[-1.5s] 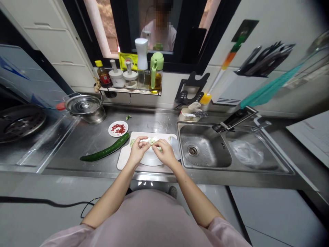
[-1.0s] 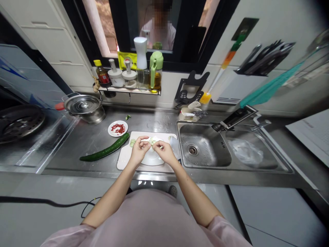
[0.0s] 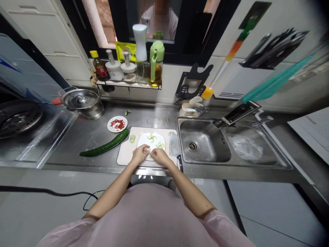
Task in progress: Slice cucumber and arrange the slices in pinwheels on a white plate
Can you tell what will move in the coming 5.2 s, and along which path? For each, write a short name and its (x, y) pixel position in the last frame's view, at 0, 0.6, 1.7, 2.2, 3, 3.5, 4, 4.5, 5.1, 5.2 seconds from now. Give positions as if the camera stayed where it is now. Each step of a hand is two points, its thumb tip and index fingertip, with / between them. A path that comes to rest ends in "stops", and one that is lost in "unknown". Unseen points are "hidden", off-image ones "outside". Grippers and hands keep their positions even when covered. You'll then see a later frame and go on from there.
left hand: (148, 152)/(149, 148) (146, 152)/(149, 151) (146, 153)/(147, 148) (146, 152)/(147, 149) (149, 154)/(149, 152) (149, 154)/(150, 153) (149, 154)/(150, 154) (133, 144)/(131, 141) (132, 140)/(130, 140) (132, 140)/(131, 140)
right hand: (153, 155)/(151, 156) (151, 153)/(151, 155) (150, 157)/(151, 157) (151, 157)/(152, 158) (152, 158)/(153, 158) (152, 158)/(152, 158) (152, 158)/(153, 158) (164, 149)/(162, 148) stops

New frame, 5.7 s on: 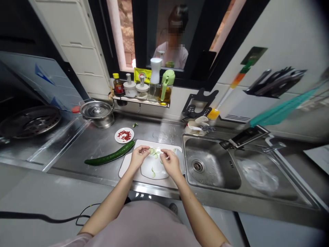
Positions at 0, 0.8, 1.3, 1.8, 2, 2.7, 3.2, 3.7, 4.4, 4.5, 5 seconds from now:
thin cucumber slice: (152, 150) (156, 152) (155, 151) (155, 152) (155, 153) (152, 166) (152, 170) stops
left hand: (150, 150)/(149, 148) (156, 151)/(154, 147) (156, 152)/(153, 145) (156, 154)/(155, 148) (155, 155)/(154, 149) (152, 167)/(151, 164) (150, 171)/(150, 168) stops
right hand: (162, 154)/(160, 152) (158, 154)/(157, 155) (157, 155)/(157, 156) (157, 156)/(157, 157) (157, 157)/(157, 158) (156, 166)/(153, 167) (155, 170)/(154, 170) stops

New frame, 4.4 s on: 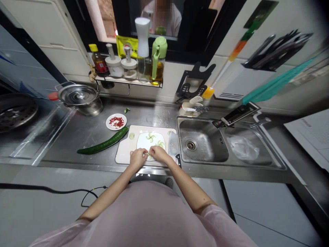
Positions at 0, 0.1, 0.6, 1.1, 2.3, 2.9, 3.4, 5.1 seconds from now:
right hand: (152, 153)/(151, 155) (152, 153)/(151, 154) (152, 153)/(150, 154) (151, 153)/(150, 153) (153, 151)/(152, 152) (156, 150)/(155, 150) (152, 152)/(152, 153) (167, 146)/(164, 146)

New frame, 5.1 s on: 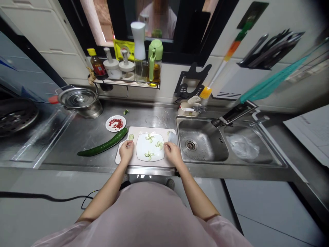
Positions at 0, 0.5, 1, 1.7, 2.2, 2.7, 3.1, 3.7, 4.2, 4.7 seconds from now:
thin cucumber slice: (131, 137) (131, 137) (131, 138) (145, 129) (144, 128) (143, 128) (142, 133) (140, 142) stops
right hand: (166, 146)/(163, 146) (169, 147)/(167, 148) (169, 149)/(167, 149) (151, 128)/(149, 126) (147, 129)/(145, 129) (146, 131)/(145, 133) (145, 136)/(144, 138) (144, 146)/(142, 147) stops

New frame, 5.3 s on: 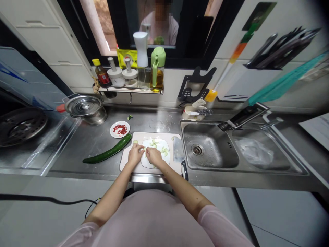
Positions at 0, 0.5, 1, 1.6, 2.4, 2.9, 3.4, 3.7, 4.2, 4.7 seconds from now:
thin cucumber slice: (136, 142) (136, 142) (136, 142) (136, 142) (137, 141) (150, 141) (150, 142) (150, 141) (149, 142) (148, 140)
left hand: (143, 150)/(144, 148) (143, 150)/(144, 147) (143, 150)/(144, 147) (136, 145)/(133, 141) (137, 142)/(137, 140) (151, 144)/(148, 141) (148, 143)/(145, 137) (146, 139)/(148, 139) (149, 142)/(145, 136) (148, 141)/(143, 134)
right hand: (148, 151)/(147, 152) (147, 152)/(147, 152) (147, 152)/(147, 151) (164, 151)/(162, 152) (163, 154)/(161, 156) (153, 142)/(151, 140) (151, 140)/(152, 142) (153, 139)/(152, 140) (152, 142)/(152, 144) (152, 143)/(152, 146)

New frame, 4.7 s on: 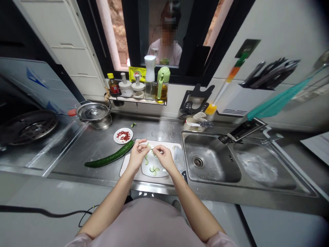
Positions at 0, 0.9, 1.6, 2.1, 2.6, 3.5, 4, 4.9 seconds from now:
thin cucumber slice: (150, 146) (145, 155) (146, 157) (146, 158) (146, 159) (149, 159) (149, 159) (146, 157)
left hand: (150, 147)/(146, 140) (144, 155)/(142, 152) (142, 159)/(142, 157) (142, 159)/(142, 158) (143, 158)/(143, 157) (146, 158)/(146, 159) (146, 158)/(148, 158) (115, 135)/(115, 134)
right hand: (154, 149)/(154, 152) (150, 154)/(148, 155) (148, 157)/(148, 158) (149, 157)/(148, 158) (149, 157)/(149, 157) (157, 155)/(156, 155) (172, 162)/(171, 164) (173, 160)/(174, 162)

